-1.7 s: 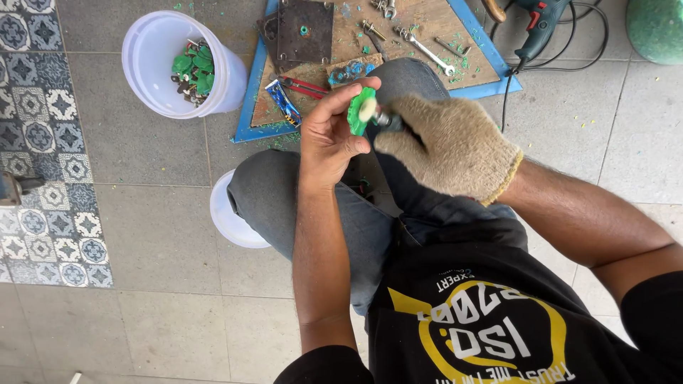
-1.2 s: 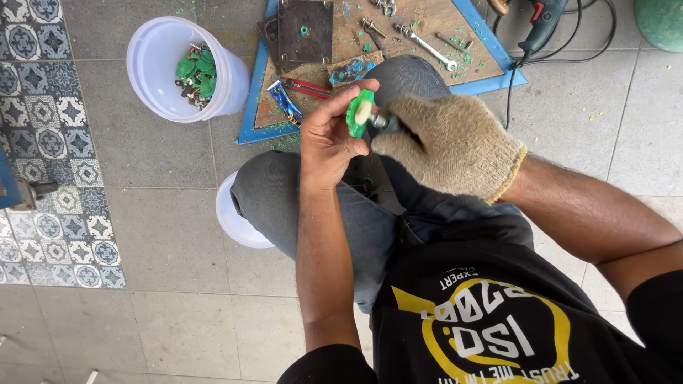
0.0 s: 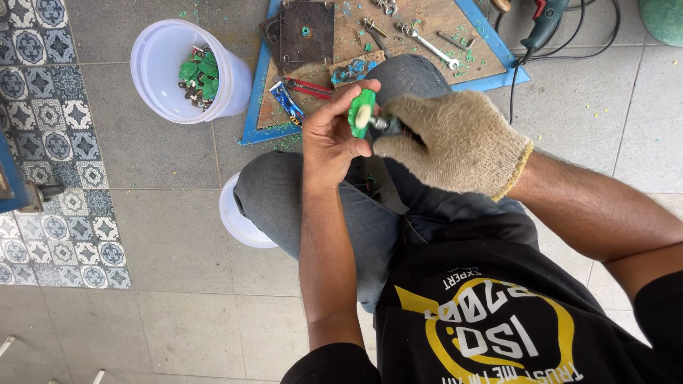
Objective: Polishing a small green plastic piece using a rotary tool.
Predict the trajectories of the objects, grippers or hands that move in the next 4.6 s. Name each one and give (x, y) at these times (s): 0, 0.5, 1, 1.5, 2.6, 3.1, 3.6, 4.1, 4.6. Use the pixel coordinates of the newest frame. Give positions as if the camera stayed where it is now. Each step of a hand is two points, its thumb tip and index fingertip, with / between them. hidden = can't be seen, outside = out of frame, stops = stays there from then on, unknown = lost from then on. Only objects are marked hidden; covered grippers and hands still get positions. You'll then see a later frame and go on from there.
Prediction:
green tree-shaped plastic piece: (357, 113) (356, 115) (363, 115) (364, 121) (371, 126) (375, 129) stops
red rotary tool with polishing wheel: (388, 125) (390, 125) (390, 139) (395, 134) (407, 129) (412, 122) (418, 126) (413, 129) (414, 132)
left hand: (367, 156)/(358, 93) (358, 160)/(354, 93) (362, 162)/(362, 95) (359, 161)/(367, 100) (367, 159)/(374, 102) (373, 161)/(376, 105) (381, 166)/(374, 108) stops
right hand: (380, 153)/(394, 123) (383, 154)/(396, 121) (383, 166)/(386, 127) (391, 159)/(403, 123) (399, 152)/(417, 117) (402, 144)/(426, 111) (401, 150)/(422, 122) (399, 157)/(406, 115) (399, 157)/(409, 117)

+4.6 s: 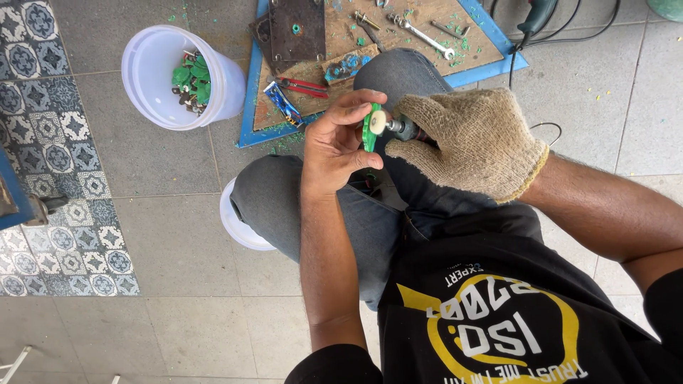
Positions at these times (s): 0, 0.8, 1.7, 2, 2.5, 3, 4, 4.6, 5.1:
red rotary tool with polishing wheel: (407, 128) (410, 126) (414, 118) (414, 120) stops
left hand: (378, 167)/(366, 109) (379, 168)/(371, 108) (376, 163)/(370, 107) (375, 163)/(373, 105) (378, 161)/(373, 106) (382, 159)/(377, 106) stops
right hand: (391, 155)/(400, 113) (393, 153)/(406, 115) (398, 145)/(417, 113) (400, 141)/(419, 110) (401, 139)/(421, 110) (404, 141)/(425, 110) (400, 143)/(420, 116) stops

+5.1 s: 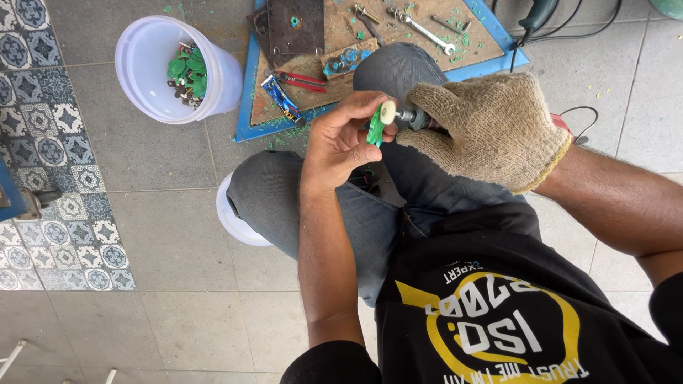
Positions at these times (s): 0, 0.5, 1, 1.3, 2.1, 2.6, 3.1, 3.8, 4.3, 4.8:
red rotary tool with polishing wheel: (417, 118) (424, 128) (416, 132) (414, 133) (412, 134) (412, 134) (411, 133) (409, 127) stops
left hand: (380, 154)/(378, 103) (352, 158)/(366, 99) (373, 171)/(364, 109) (382, 169)/(371, 113) (380, 169)/(371, 113) (385, 171)/(374, 112) (380, 169)/(371, 111) (370, 165)/(364, 106) (374, 162)/(370, 105) (375, 164)/(373, 108)
right hand: (402, 140)/(421, 109) (408, 158)/(410, 115) (402, 161)/(403, 120) (398, 158)/(399, 118) (396, 160)/(402, 126) (397, 160)/(400, 123) (396, 160)/(400, 121) (396, 151)/(398, 116) (395, 151)/(397, 106) (394, 151)/(395, 99)

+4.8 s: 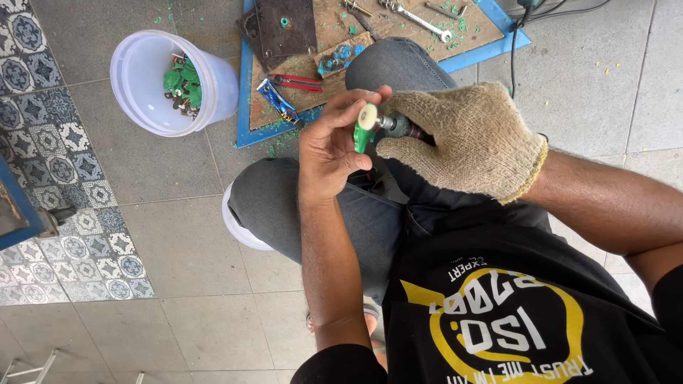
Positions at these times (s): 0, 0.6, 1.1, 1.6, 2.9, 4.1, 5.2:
green tree-shaped plastic piece: (361, 131) (364, 129) (366, 127) (368, 127) (365, 128) (363, 121) (353, 118)
red rotary tool with polishing wheel: (398, 125) (405, 119) (410, 116) (416, 113) (411, 117) (401, 131) (404, 119)
left hand: (368, 168)/(362, 111) (364, 161)/(367, 101) (368, 159)/(369, 101) (371, 158)/(370, 101) (364, 159)/(366, 104) (363, 158)/(362, 103) (342, 150)/(353, 96)
right hand: (387, 154)/(385, 101) (393, 145)/(395, 93) (398, 136)/(402, 88) (456, 176)/(462, 147) (402, 145)/(413, 103) (391, 156)/(406, 118) (391, 147)/(415, 118)

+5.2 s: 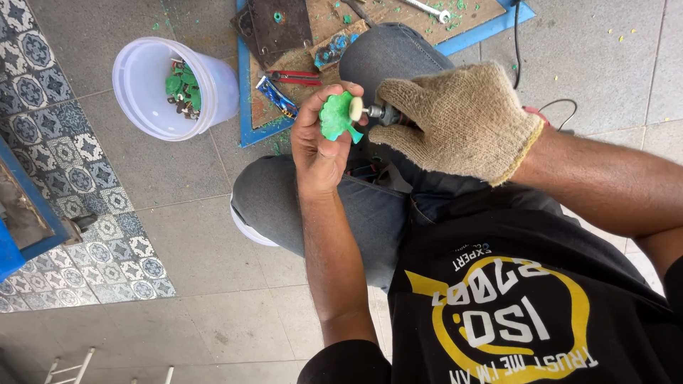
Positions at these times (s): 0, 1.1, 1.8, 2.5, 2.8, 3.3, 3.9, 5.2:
green tree-shaped plastic piece: (337, 116) (348, 114) (344, 119) (344, 122) (348, 123) (347, 126) stops
red rotary tool with polishing wheel: (387, 113) (385, 127) (393, 115) (393, 121) (394, 131) (398, 121) (395, 132) (393, 120)
left hand: (328, 148)/(338, 93) (352, 153)/(344, 90) (343, 157)/(338, 93) (337, 157)/(341, 95) (339, 159)/(348, 97) (336, 162)/(345, 98) (340, 162)/(349, 99) (349, 161)/(356, 101)
right hand: (376, 142)/(400, 110) (373, 154)/(384, 112) (379, 148)/(402, 113) (381, 152)/(399, 116) (383, 153)/(397, 117) (385, 151)/(390, 107) (385, 154)/(388, 112) (381, 148)/(387, 104)

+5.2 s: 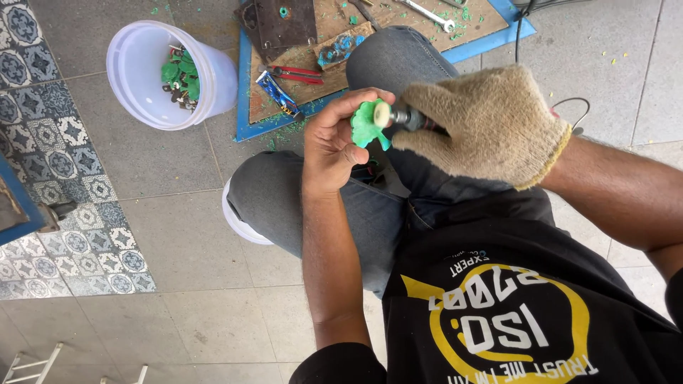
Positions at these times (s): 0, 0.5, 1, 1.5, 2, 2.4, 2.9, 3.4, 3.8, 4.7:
red rotary tool with polishing wheel: (411, 118) (419, 111) (419, 110) (408, 115) (407, 126) (416, 116) (407, 127) (403, 135) (407, 136) (410, 121)
right hand: (397, 147)/(406, 102) (402, 141)/(414, 102) (408, 138)/(418, 102) (397, 143)/(414, 104) (399, 148)/(417, 109) (402, 144)/(423, 109) (398, 154)/(413, 118) (395, 161)/(399, 115) (398, 161)/(406, 118) (398, 149)/(414, 112)

